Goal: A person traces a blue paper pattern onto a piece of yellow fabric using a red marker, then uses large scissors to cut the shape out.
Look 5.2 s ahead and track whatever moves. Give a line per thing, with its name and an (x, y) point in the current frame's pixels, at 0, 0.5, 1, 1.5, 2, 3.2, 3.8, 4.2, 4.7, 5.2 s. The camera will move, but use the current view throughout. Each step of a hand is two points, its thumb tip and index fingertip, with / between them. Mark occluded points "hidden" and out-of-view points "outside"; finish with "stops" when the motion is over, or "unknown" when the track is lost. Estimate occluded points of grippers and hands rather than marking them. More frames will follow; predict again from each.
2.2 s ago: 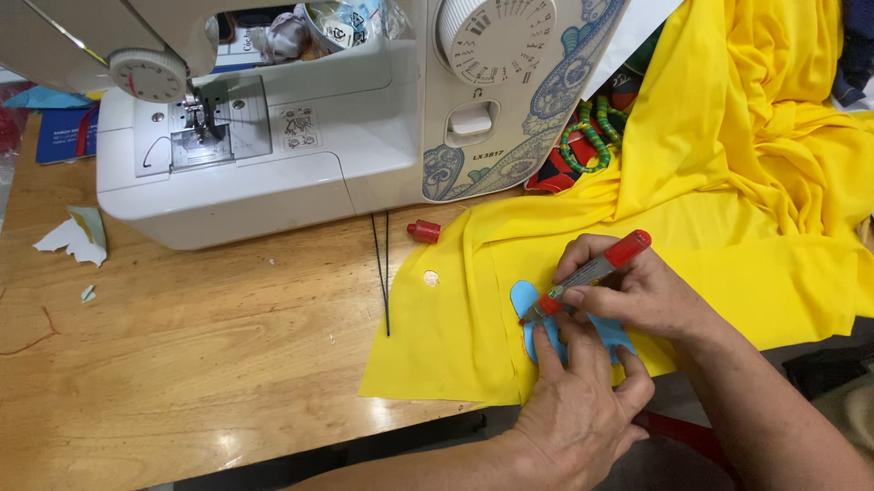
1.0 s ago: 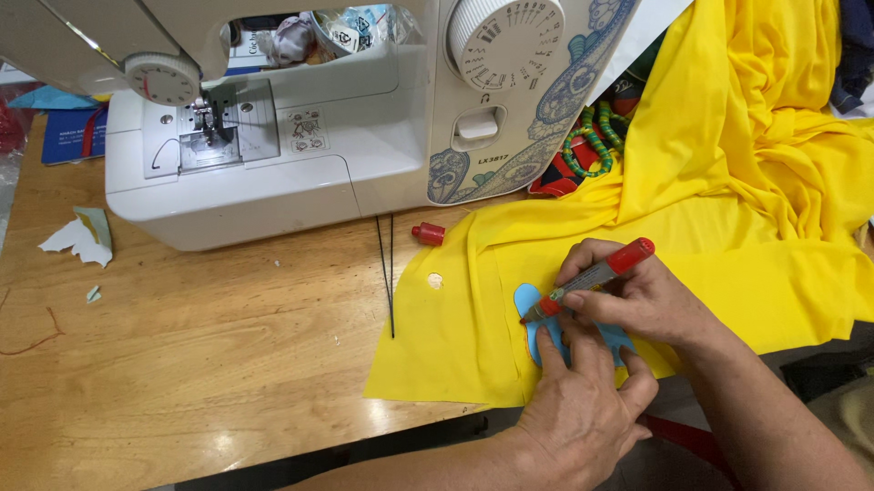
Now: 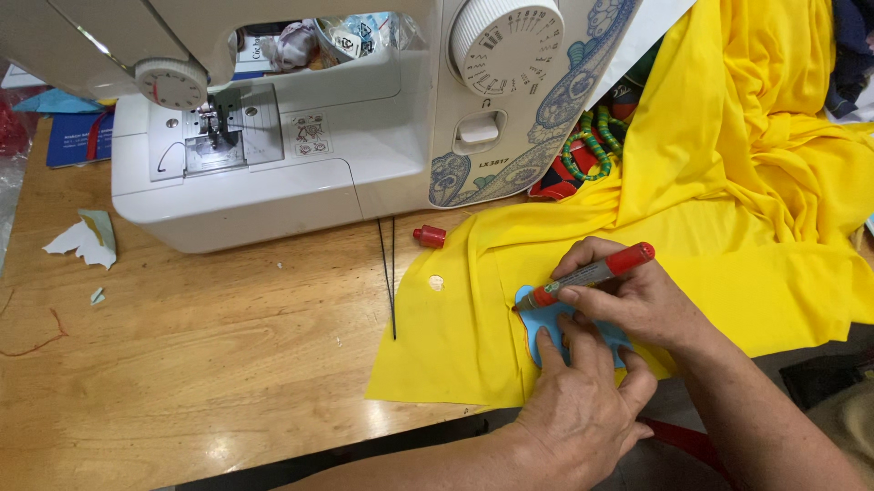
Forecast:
red and silver marker: (586, 277) (588, 277) (585, 276) (605, 267) (602, 274) (590, 267) (597, 264) (600, 262) (602, 264) (610, 270)
left hand: (649, 431)/(622, 358) (649, 429)/(619, 354) (649, 425)/(620, 350) (629, 401)/(602, 351) (608, 404)/(563, 327) (619, 402)/(566, 332) (613, 397)/(563, 343) (610, 399)/(561, 342) (606, 394)/(560, 344) (581, 379)/(548, 337)
right hand: (563, 294)/(560, 280) (565, 291)/(563, 278) (559, 289)/(560, 276) (589, 272)/(589, 260) (583, 277)/(581, 267) (566, 276)/(565, 266) (573, 270)/(571, 263) (575, 270)/(576, 260) (576, 271)/(578, 263) (583, 275)/(585, 267)

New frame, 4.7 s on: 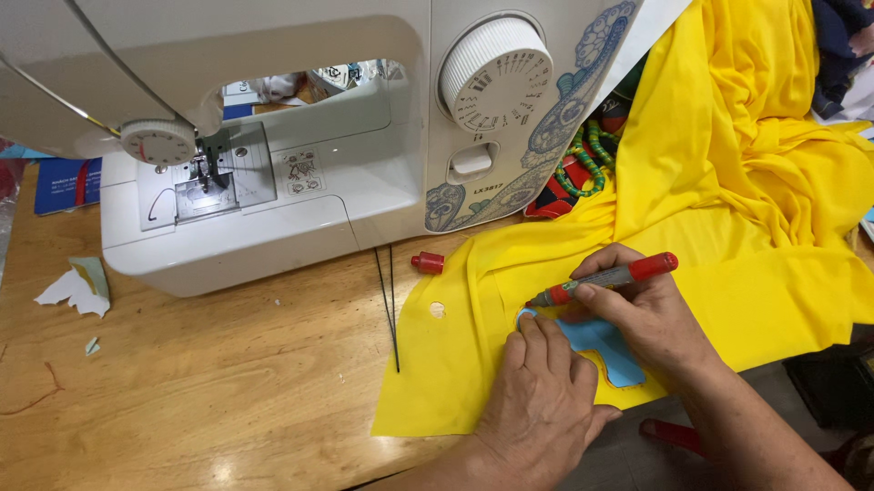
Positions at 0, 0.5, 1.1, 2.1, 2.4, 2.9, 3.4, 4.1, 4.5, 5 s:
red and silver marker: (604, 281) (612, 286) (617, 292) (623, 300) (624, 297) (626, 307) (645, 311) (631, 317) (641, 317) (661, 317)
left hand: (615, 412)/(566, 363) (589, 398)/(553, 356) (582, 390)/(550, 351) (574, 397)/(551, 346) (575, 399)/(550, 345) (574, 400)/(553, 346) (574, 401)/(552, 346) (576, 397)/(556, 346) (576, 398)/(555, 348) (583, 396)/(561, 339)
right hand: (578, 289)/(579, 280) (585, 293)/(586, 284) (589, 298)/(592, 291) (596, 304)/(599, 297) (596, 299)/(599, 293) (599, 310)/(601, 301) (616, 309)/(623, 306) (600, 318)/(607, 313) (610, 318)/(618, 313) (631, 316)/(641, 311)

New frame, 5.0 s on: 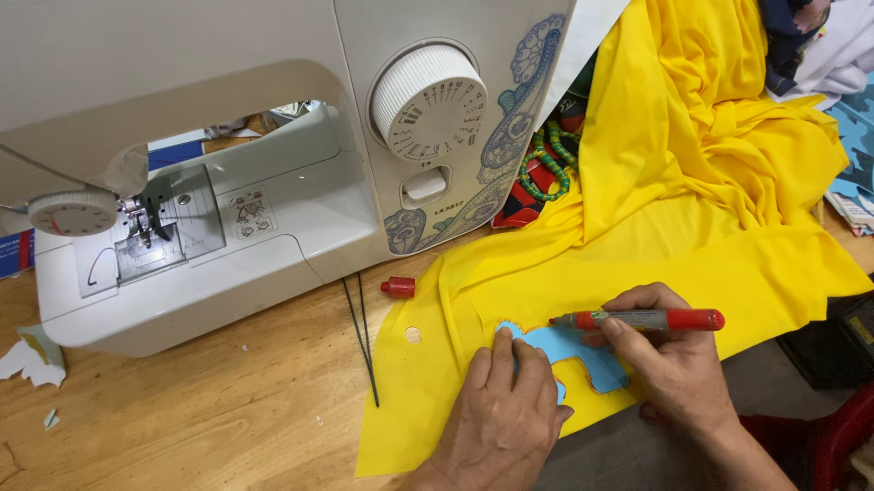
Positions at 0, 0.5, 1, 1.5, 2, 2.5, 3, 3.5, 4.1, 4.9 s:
red and silver marker: (636, 321) (631, 323) (638, 327) (639, 327) (658, 319) (649, 327) (657, 326) (684, 320) (676, 315) (665, 315)
left hand: (567, 409)/(539, 354) (572, 414)/(544, 365) (573, 412)/(546, 365) (573, 414)/(547, 368) (576, 409)/(547, 352) (590, 415)/(574, 350) (598, 418)/(578, 354) (601, 418)/(577, 367) (601, 415)/(583, 366) (602, 411)/(590, 368)
right hand: (606, 322)/(616, 316) (601, 326)/(608, 320) (607, 329)/(616, 321) (607, 331)/(615, 320) (629, 317)/(634, 313) (619, 328)/(625, 318) (628, 327)/(634, 321) (652, 318)/(659, 311) (645, 314)/(651, 308) (634, 317)/(636, 309)

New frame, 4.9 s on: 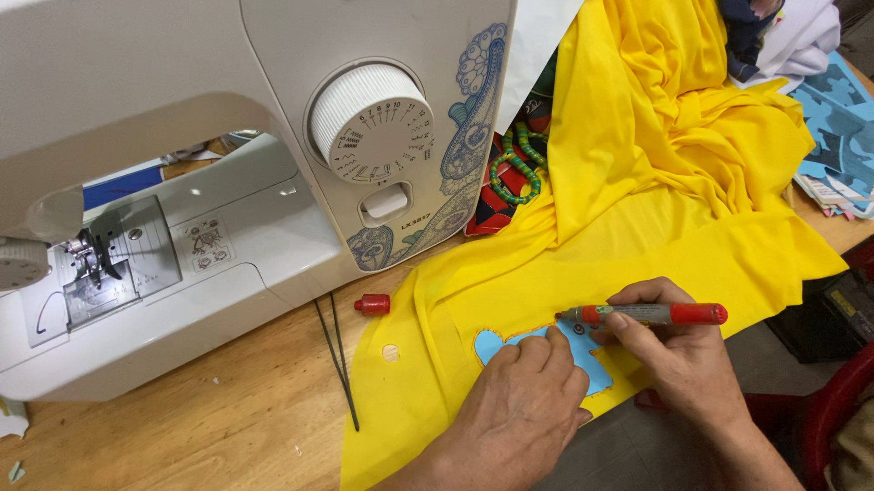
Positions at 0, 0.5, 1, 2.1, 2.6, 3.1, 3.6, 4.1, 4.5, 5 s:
red and silver marker: (642, 314) (648, 310) (654, 312) (690, 308) (727, 331) (726, 331) (703, 319) (797, 337) (730, 333) (643, 344)
blue paper animal pattern: (534, 340) (534, 340) (534, 340) (534, 340) (534, 340) (534, 340) (537, 347) outside (233, 474) outside
left hand: (586, 416)/(572, 372) (584, 415)/(571, 369) (586, 418)/(572, 370) (581, 409)/(568, 360) (528, 399)/(533, 406) (517, 385)/(487, 343) (516, 394)/(476, 347) outside outside outside/(122, 483)
right hand: (612, 318)/(614, 310) (616, 310)/(618, 304) (623, 313)/(627, 306) (659, 299)/(661, 302) (703, 323)/(705, 317) (705, 322)/(710, 318) (683, 313)/(686, 307) (791, 333)/(793, 321) (717, 326)/(722, 309) (625, 344)/(633, 325)

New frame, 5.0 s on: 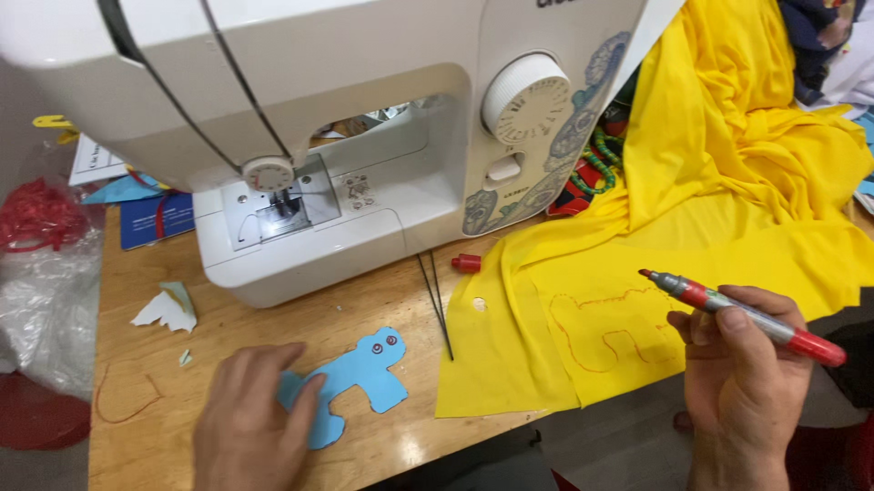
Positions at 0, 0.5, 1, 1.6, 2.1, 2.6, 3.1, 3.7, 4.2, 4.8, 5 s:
red and silver marker: (743, 315) (654, 328) (628, 330) (624, 343) (697, 280) (631, 146) hidden hidden hidden hidden hidden
red marker cap: (467, 263) (481, 285) (501, 314) (525, 335) (591, 276) hidden hidden hidden hidden hidden hidden
large scissors with green and yellow handles: (598, 161) (598, 161) (598, 161) (598, 161) (598, 161) (598, 161) (598, 161) (598, 161) (618, 170) (643, 132) (639, 138)
left hand: (314, 378)/(300, 350) (464, 282)/(491, 266) (497, 325)/(509, 308) (536, 351)/(524, 344) (558, 373)/(557, 310) (509, 420)/(518, 379) (549, 417)/(544, 382) (580, 389)/(595, 362) (679, 267)/(663, 218) (679, 273)/(653, 227) (688, 230)/(672, 193)
right hand: (725, 313)/(734, 299) (643, 329)/(645, 308) (616, 332)/(609, 314) (602, 348)/(596, 325) (662, 290)/(659, 270) (594, 140)/(586, 140) (599, 165)/(591, 142) (645, 175)/(654, 146) (620, 181)/(623, 148) (636, 146)/(626, 116) (629, 154)/(621, 130)

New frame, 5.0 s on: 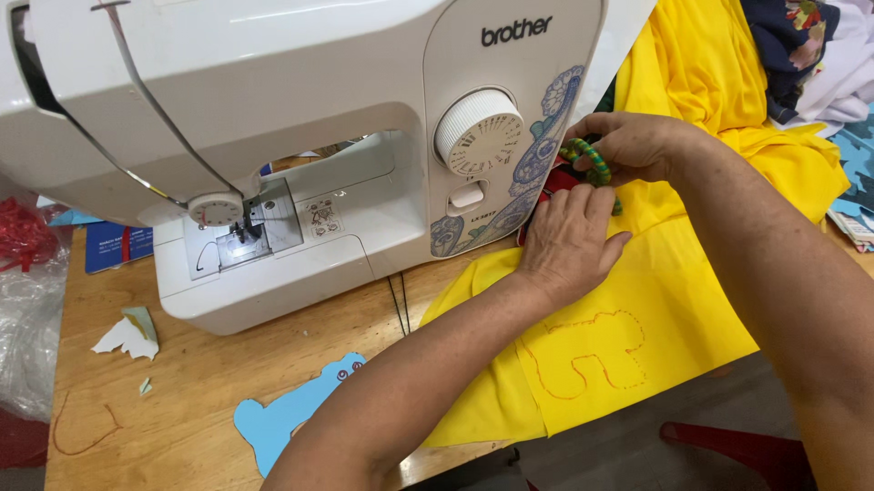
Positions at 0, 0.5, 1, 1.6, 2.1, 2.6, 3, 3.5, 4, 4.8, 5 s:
large scissors with green and yellow handles: (575, 150) (583, 142) (590, 129) (604, 155) (706, 265) outside outside outside outside (744, 463) (741, 463)
yellow fabric: (657, 232) (657, 232) (657, 232) (657, 232) (657, 232) (657, 232) (660, 248) (664, 248) stops
left hand: (626, 239)/(609, 204) (623, 207)/(628, 209) (590, 230)/(583, 160) (606, 227)/(568, 218) (599, 235)/(569, 202) (652, 422)/(643, 405) (629, 393)/(637, 398) (616, 380)/(627, 402) (628, 384)/(632, 396) (624, 382)/(631, 399) (631, 388)/(632, 400)
right hand: (568, 165)/(561, 140) (554, 155)/(560, 136) (572, 148)/(588, 122) (584, 163)/(591, 166) (708, 286)/(704, 300) unknown

